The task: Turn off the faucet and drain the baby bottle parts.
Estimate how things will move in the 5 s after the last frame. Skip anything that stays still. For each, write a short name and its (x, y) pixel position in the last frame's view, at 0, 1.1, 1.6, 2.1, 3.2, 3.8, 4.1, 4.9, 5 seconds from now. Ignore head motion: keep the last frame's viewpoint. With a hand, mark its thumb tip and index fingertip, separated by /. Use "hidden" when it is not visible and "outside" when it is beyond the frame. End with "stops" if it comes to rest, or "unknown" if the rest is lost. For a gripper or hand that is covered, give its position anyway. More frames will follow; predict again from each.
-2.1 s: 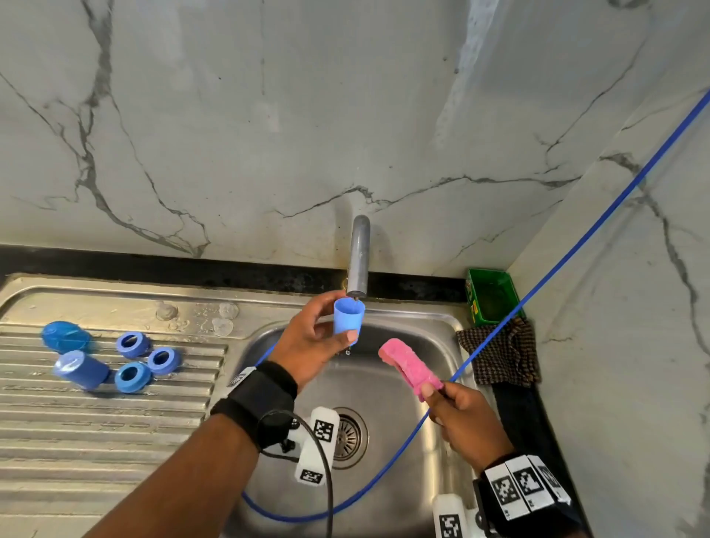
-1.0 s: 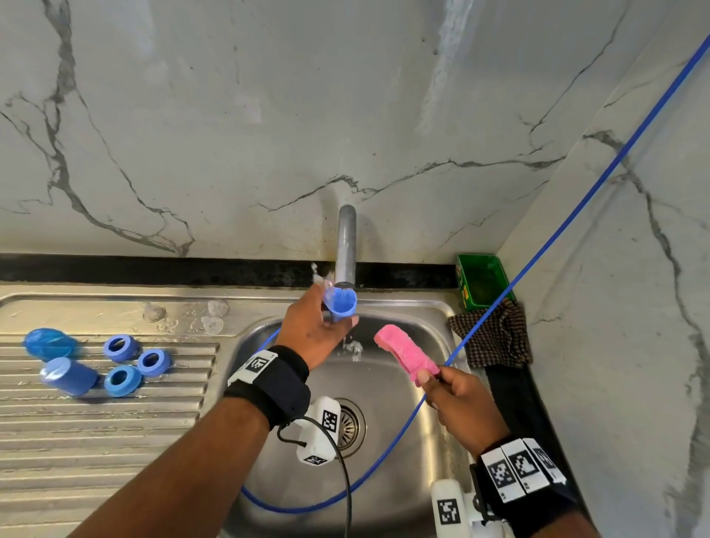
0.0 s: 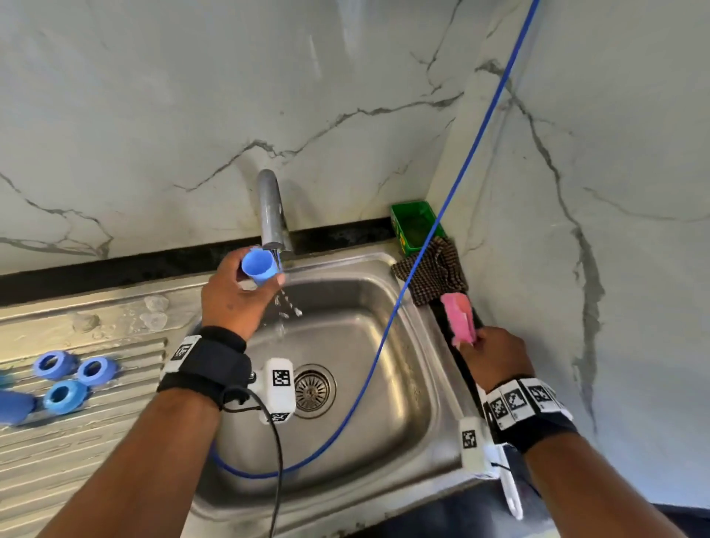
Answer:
light blue bottle sleeve cap: (261, 266) (296, 290) (285, 295) (289, 291) (328, 283) (329, 321) (308, 365) outside outside
left hand: (285, 280)/(264, 257) (287, 282)/(282, 275) (259, 259)/(272, 242) (250, 268)/(263, 237) (258, 347)/(267, 322) (298, 357)/(278, 324) (238, 401)/(232, 371) outside outside
right hand: (459, 342)/(468, 349) (282, 308)/(290, 288) (271, 309)/(279, 284) (280, 304)/(281, 276) (312, 288)/(322, 265) (326, 339)/(331, 303) (309, 388)/(301, 351) outside outside

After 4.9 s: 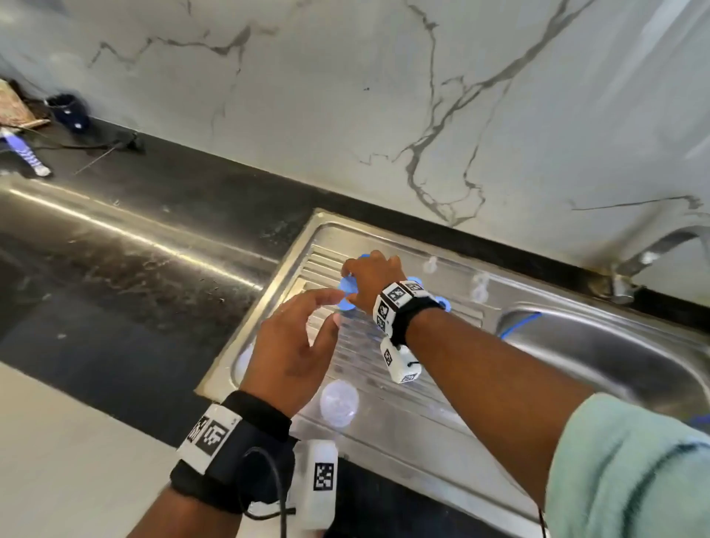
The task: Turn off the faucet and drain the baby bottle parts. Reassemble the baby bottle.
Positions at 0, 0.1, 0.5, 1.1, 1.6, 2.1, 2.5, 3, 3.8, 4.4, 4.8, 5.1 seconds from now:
short clear baby bottle: (260, 368) (260, 368) (260, 368) (260, 368) (248, 352) (347, 305) (472, 404) (455, 438) stops
bright blue screw ring: (416, 313) (416, 313) (416, 313) (416, 313) (416, 313) (416, 313) (416, 313) (416, 313) (416, 313) (413, 316) (461, 310) (496, 323)
left hand: (335, 315)/(341, 297) (312, 317)/(325, 298) (284, 319)/(305, 301) (263, 327)/(273, 308) (249, 374)/(267, 330) (330, 340)/(330, 280) (424, 399)/(429, 347) (461, 416)/(461, 371) (442, 349)/(442, 324) (424, 324)/(429, 305) (461, 341)/(461, 288) (511, 345)/(516, 297)
right hand: (345, 292)/(343, 272) (345, 292)/(342, 275) (360, 295)/(357, 268) (392, 351)/(388, 332) (342, 325)/(342, 312) (379, 292)/(384, 277) (451, 415)/(475, 376) (438, 454)/(444, 404) (481, 322)/(477, 299) (416, 321)/(409, 303) (466, 303)/(462, 301) (517, 304)/(493, 319)

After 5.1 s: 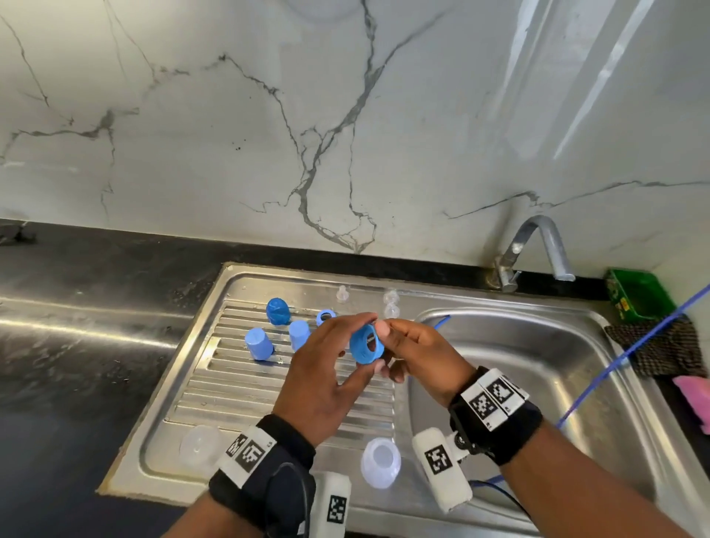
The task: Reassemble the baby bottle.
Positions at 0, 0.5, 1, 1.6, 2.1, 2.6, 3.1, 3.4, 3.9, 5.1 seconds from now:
bright blue screw ring: (366, 344) (337, 352) (321, 347) (344, 344) (401, 385) (397, 396) (392, 397) (393, 392) (388, 404) (389, 402)
clear silicone nipple: (342, 294) (342, 294) (340, 293) (390, 287) (407, 386) (397, 397) (392, 397) (393, 390) (388, 404) (404, 398)
left hand: (379, 362)/(372, 317) (363, 360)/(342, 333) (339, 366)/(323, 334) (359, 365)/(347, 332) (416, 410)/(408, 371) (411, 421)/(405, 376) (390, 395)/(390, 378) (391, 394)/(387, 378) (386, 400)/(381, 386) (396, 403)/(400, 372)
right hand: (376, 322)/(364, 340) (388, 310)/(386, 317) (343, 297)/(335, 286) (388, 283)/(383, 277) (407, 403)/(409, 389) (404, 391)/(407, 378) (400, 387)/(398, 385) (398, 406)/(396, 382) (398, 396)/(390, 390) (418, 389)/(409, 388)

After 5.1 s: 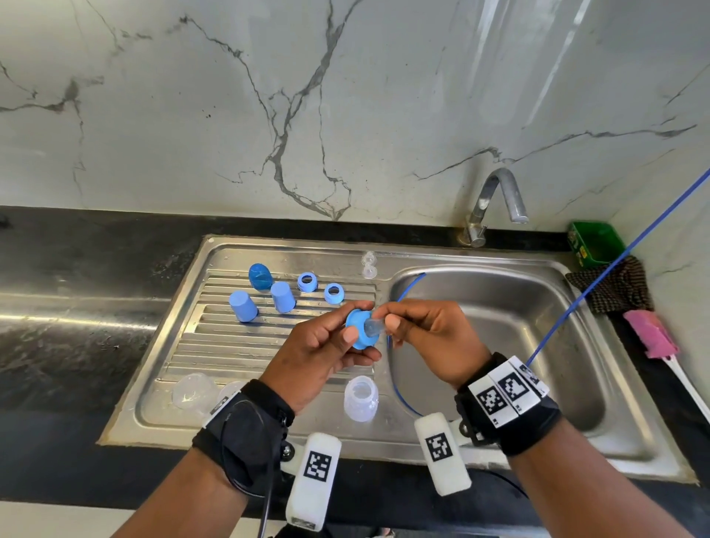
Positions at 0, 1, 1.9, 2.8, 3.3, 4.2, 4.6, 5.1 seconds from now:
bright blue screw ring: (359, 329) (361, 333) (372, 335) (373, 328) (365, 328) (362, 346) (362, 353) (388, 348)
clear silicone nipple: (374, 327) (375, 333) hidden (388, 325) (386, 318) (383, 342) (383, 350) (410, 350)
left hand: (363, 324)/(370, 306) (367, 344)/(377, 315) (359, 330)/(378, 311) (375, 332)/(387, 300) (361, 312)/(382, 314) (355, 336)/(375, 342) (356, 345)/(374, 349) (368, 420)/(362, 362)
right hand: (386, 319)/(377, 315) (384, 316)/(379, 324) (382, 312)/(383, 331) (397, 305)/(390, 329) (382, 332)/(375, 305) (376, 359)/(372, 324) (378, 361)/(376, 332) (385, 366)/(387, 331)

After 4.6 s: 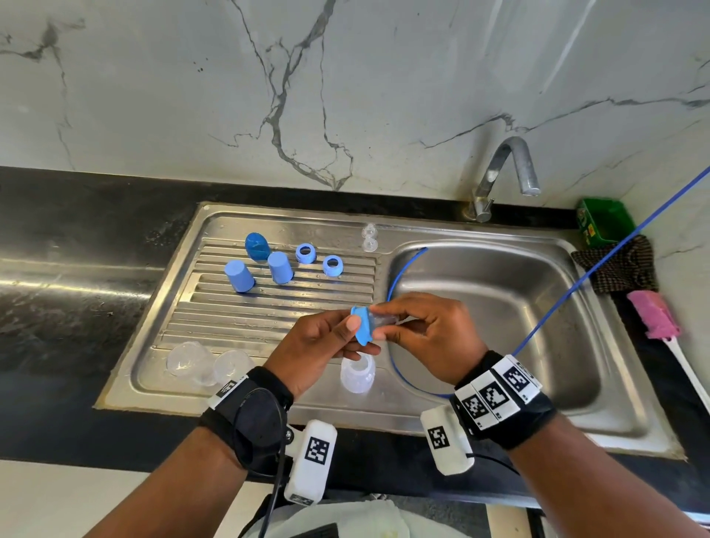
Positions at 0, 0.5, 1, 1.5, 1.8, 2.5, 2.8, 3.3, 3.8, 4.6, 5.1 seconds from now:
short clear baby bottle: (357, 374) (357, 371) (376, 328) (377, 315) (378, 302) (379, 285) (383, 294) (385, 301) (287, 254) (116, 224) (119, 226)
bright blue screw ring: (361, 325) (386, 322) (418, 313) (412, 311) (412, 300) (411, 277) (416, 289) (416, 295) (318, 242) (140, 207) (144, 210)
clear silicone nipple: (382, 323) (410, 324) (445, 316) (435, 312) (434, 301) (432, 277) (440, 287) (437, 293) (337, 227) (164, 198) (167, 201)
translucent dark blue dome cap: (257, 246) (257, 246) (257, 246) (257, 246) (257, 246) (257, 246) (257, 246) (257, 246) (257, 246) (248, 243) (227, 176)
left hand: (354, 318)/(373, 322) (364, 392)/(360, 335) (381, 352)/(391, 302) (384, 337)/(403, 285) (383, 323)/(404, 274) (389, 307)/(404, 259) (395, 317)/(402, 270) (394, 323)/(400, 275) (309, 274)/(295, 230) (148, 239)/(137, 213) (149, 243)/(137, 211)
right hand: (376, 334)/(375, 305) (383, 339)/(386, 304) (416, 336)/(416, 298) (412, 320)/(407, 295) (416, 275)/(415, 284) (415, 289)/(413, 257) (419, 278)/(417, 287) (414, 290)/(407, 295) (388, 241)/(379, 246) (252, 246)/(246, 231) (237, 188)/(227, 161)

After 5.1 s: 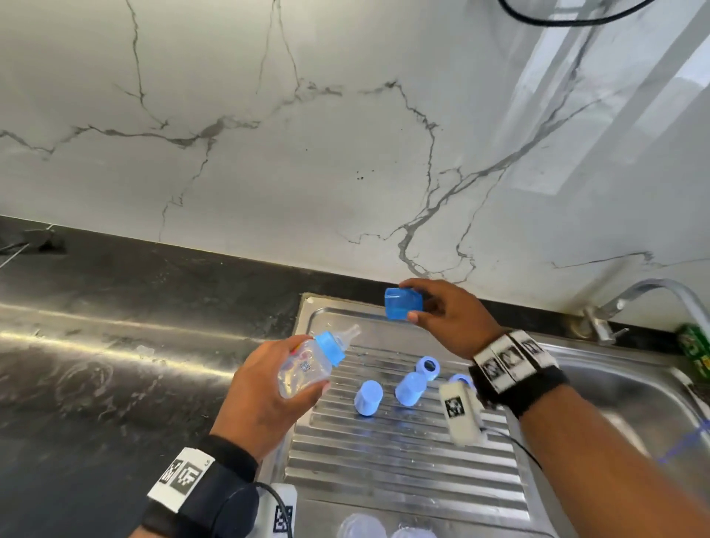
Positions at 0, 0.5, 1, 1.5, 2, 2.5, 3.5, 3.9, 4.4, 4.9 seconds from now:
short clear baby bottle: (303, 368) (368, 411) (384, 440) (393, 427) (339, 347) (334, 324) (342, 337) stops
bright blue screw ring: (330, 348) (406, 402) (426, 433) (429, 416) (344, 333) (333, 309) (343, 321) stops
clear silicone nipple: (348, 335) (418, 390) hidden hidden hidden hidden hidden hidden hidden hidden
translucent dark blue dome cap: (403, 304) (455, 386) (450, 424) (445, 406) (346, 316) (332, 298) (343, 309) stops
tall clear baby bottle: (414, 534) (414, 534) (414, 534) (414, 534) (414, 534) (414, 534) outside (427, 447) (438, 448) (413, 457)
left hand: (328, 386)/(313, 344) (382, 431)/(380, 372) (402, 462)/(401, 396) (418, 447)/(407, 384) (361, 357)/(336, 325) (338, 326)/(325, 303) (305, 413)/(312, 398) (412, 430)/(400, 386) (460, 490)/(468, 444) (402, 447)/(406, 415)
right hand: (410, 317)/(400, 286) (462, 406)/(453, 365) (450, 434)/(435, 390) (451, 376)/(439, 405) (437, 386)/(424, 369) (463, 409)/(454, 397) outside/(406, 522) (474, 494)/(471, 434) (434, 489)/(438, 431) (416, 484)/(418, 436)

